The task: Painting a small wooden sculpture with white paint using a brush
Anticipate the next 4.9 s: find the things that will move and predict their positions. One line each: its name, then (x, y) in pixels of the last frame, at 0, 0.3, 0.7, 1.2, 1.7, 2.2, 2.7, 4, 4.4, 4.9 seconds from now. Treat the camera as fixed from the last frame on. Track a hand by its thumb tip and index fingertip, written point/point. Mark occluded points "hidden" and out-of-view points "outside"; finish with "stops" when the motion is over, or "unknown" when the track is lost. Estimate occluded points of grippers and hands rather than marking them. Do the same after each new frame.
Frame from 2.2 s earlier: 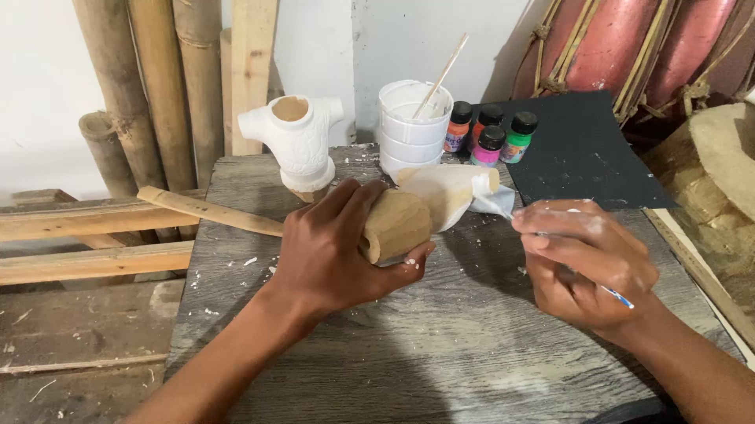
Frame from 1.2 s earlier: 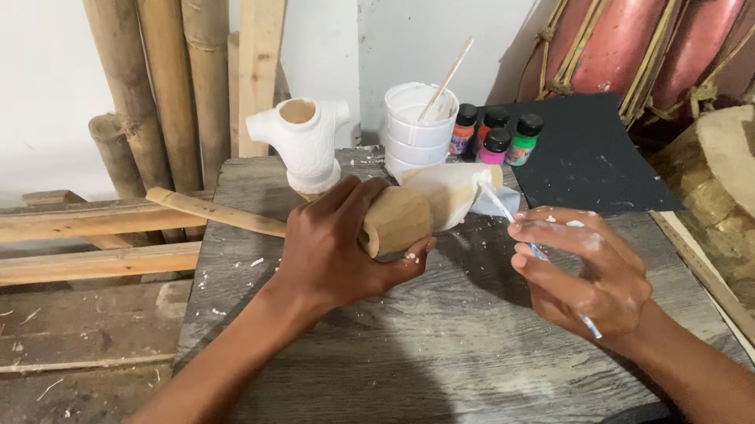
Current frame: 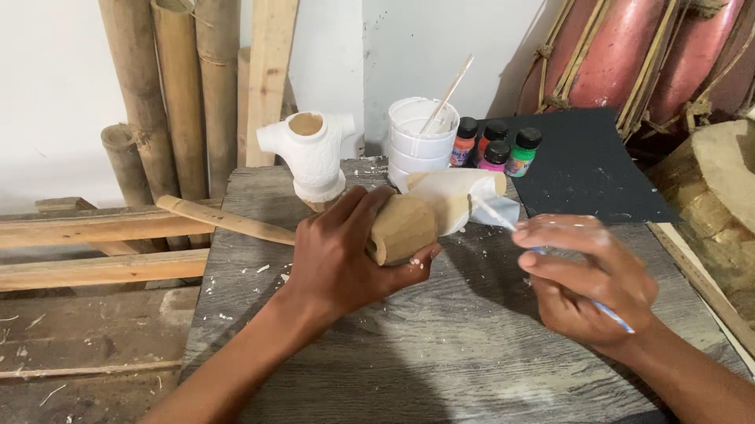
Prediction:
blue-handled paintbrush: (551, 261) (579, 260) (568, 255) (571, 249) (569, 246) (570, 246) (538, 272) (534, 267) (525, 273) (547, 264)
left hand: (432, 251)/(392, 193) (424, 232)/(403, 201) (427, 232)/(404, 211) (429, 235)/(403, 204) (431, 240)/(398, 199) (432, 242)/(399, 199) (427, 240)/(398, 198) (433, 247)/(396, 202) (434, 249)/(397, 202) (440, 262)/(396, 202)
right hand: (537, 255)/(529, 260) (561, 250)/(565, 256) (546, 242)/(551, 250) (552, 241)/(551, 244) (551, 235)/(554, 240) (552, 236)/(553, 239) (516, 264)/(514, 266) (518, 261)/(506, 264) (503, 269)/(500, 272) (518, 255)/(518, 263)

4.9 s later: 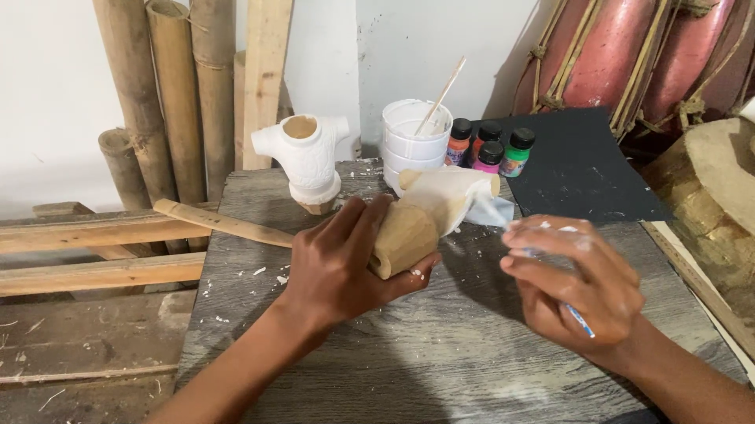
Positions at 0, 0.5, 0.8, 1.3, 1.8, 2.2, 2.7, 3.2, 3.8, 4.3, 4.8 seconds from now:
blue-handled paintbrush: (537, 264) (549, 257) (543, 258) (528, 265) (551, 252) (553, 248) (543, 263) (558, 247) (557, 244) (557, 249) (552, 254)
right hand: (509, 255)/(509, 263) (536, 247)/(523, 255) (523, 255)/(519, 259) (505, 261)/(505, 269) (531, 242)/(523, 256) (531, 242)/(526, 254) (519, 260)/(520, 271) (529, 247)/(535, 259) (535, 237)/(532, 256) (535, 243)/(531, 256) (525, 249)/(529, 267)

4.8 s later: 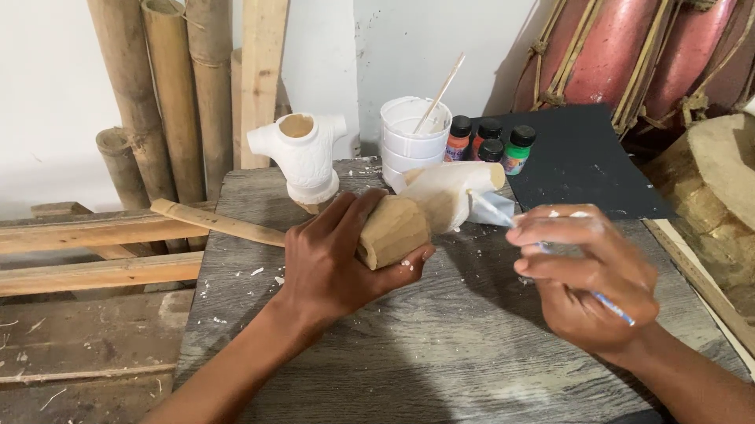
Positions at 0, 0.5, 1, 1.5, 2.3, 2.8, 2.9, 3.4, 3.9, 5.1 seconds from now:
blue-handled paintbrush: (550, 254) (558, 245) (533, 272) (538, 268) (567, 258) (571, 248) (576, 242) (586, 231) (562, 250) (555, 262)
left hand: (425, 251)/(384, 199) (426, 249)/(383, 197) (420, 242)/(379, 194) (412, 229)/(386, 201) (399, 216)/(382, 229) (402, 215)/(378, 239) (401, 217)/(376, 240) (399, 214)/(383, 232) (403, 223)/(389, 222) (407, 224)/(387, 209)
right hand: (523, 249)/(527, 267) (533, 238)/(535, 252) (500, 276)/(506, 280) (506, 264)/(512, 275) (548, 249)/(540, 265) (547, 237)/(546, 253) (557, 224)/(549, 253) (568, 219)/(562, 243) (541, 256)/(539, 264) (528, 261)/(531, 274)

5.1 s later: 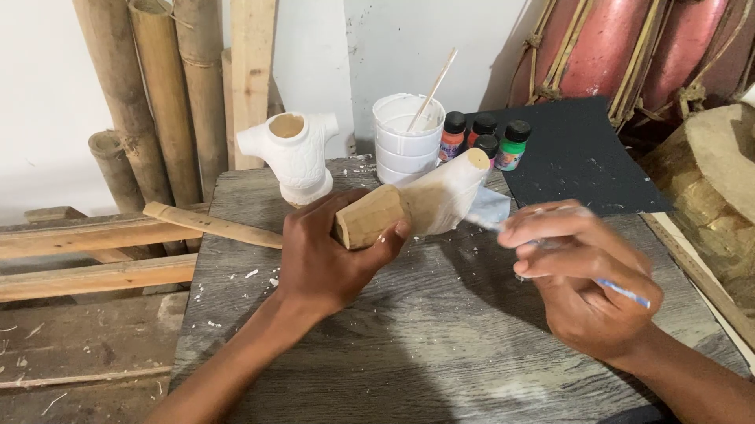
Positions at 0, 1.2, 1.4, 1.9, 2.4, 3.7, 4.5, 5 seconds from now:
partly painted wooden torso sculpture: (415, 205) (417, 208) (417, 207) (422, 206) (411, 163) (381, 164) (357, 158) (368, 163)
blue-handled paintbrush: (551, 259) (541, 259) (543, 260) (594, 239) (602, 49) hidden (510, 55) (508, 95)
left hand: (401, 223)/(381, 208) (405, 231)/(381, 201) (409, 230)/(380, 200) (409, 228)/(388, 201) (372, 212)/(402, 210) (344, 209)/(401, 195) (371, 211)/(380, 215) (383, 204)/(383, 217)
right hand: (523, 259)/(526, 272) (517, 250)/(513, 265) (515, 258)/(516, 267) (566, 231)/(575, 243) (587, 43)/(597, 39) (422, 128)/(397, 107) (553, 53)/(538, 49) (545, 92)/(541, 88)

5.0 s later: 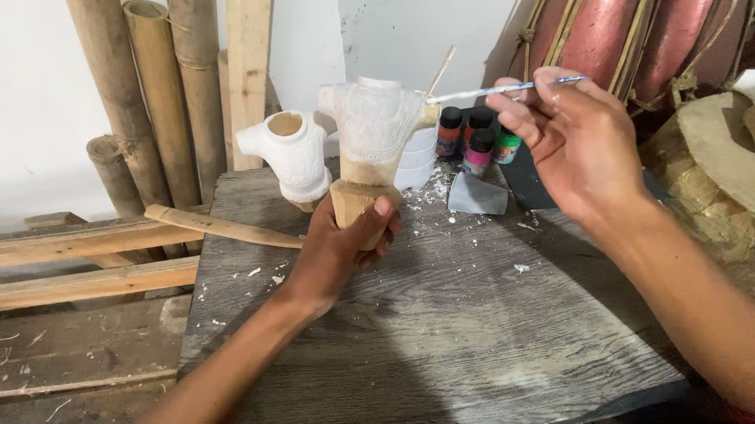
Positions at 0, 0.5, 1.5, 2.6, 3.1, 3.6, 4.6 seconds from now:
partly painted wooden torso sculpture: (370, 159) (379, 161) (387, 161) stops
blue-handled paintbrush: (506, 88) (532, 96) (568, 118) (562, 161) (555, 174) (533, 207) (551, 205)
left hand: (387, 199)/(386, 212) (398, 211)/(387, 214) (405, 217)/(390, 213) (404, 217)/(390, 215) (408, 219)/(398, 222) (411, 223)/(394, 219) (409, 226)/(388, 213)
right hand: (542, 85)/(538, 81) (569, 94)/(579, 83) (571, 114)/(605, 95) (553, 163)/(591, 172) (549, 177)/(582, 182) (525, 218)/(525, 218) (545, 215)/(551, 213)

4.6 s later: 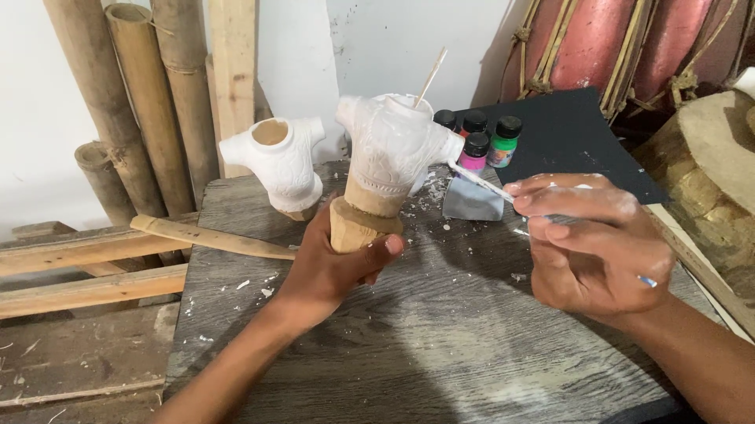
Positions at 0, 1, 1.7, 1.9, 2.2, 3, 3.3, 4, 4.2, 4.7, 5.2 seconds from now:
blue-handled paintbrush: (551, 223) (541, 227) (506, 236) (497, 242) (521, 236) (523, 240) (515, 243) (520, 244) (506, 244) (513, 249) (491, 246)
left hand: (401, 241)/(380, 226) (402, 242)/(383, 228) (400, 240)/(384, 234) (397, 239)/(390, 244) (393, 237)/(391, 245) (392, 230)/(390, 235) stops
right hand: (544, 233)/(551, 231) (530, 245)/(525, 249) (498, 249)/(495, 256) (496, 257)/(487, 262) (497, 238)/(506, 242) (521, 261)/(516, 257) (521, 250)/(502, 256) (521, 249)/(507, 253) (504, 255)/(494, 260) (507, 259)/(501, 270) (482, 260)/(473, 265)

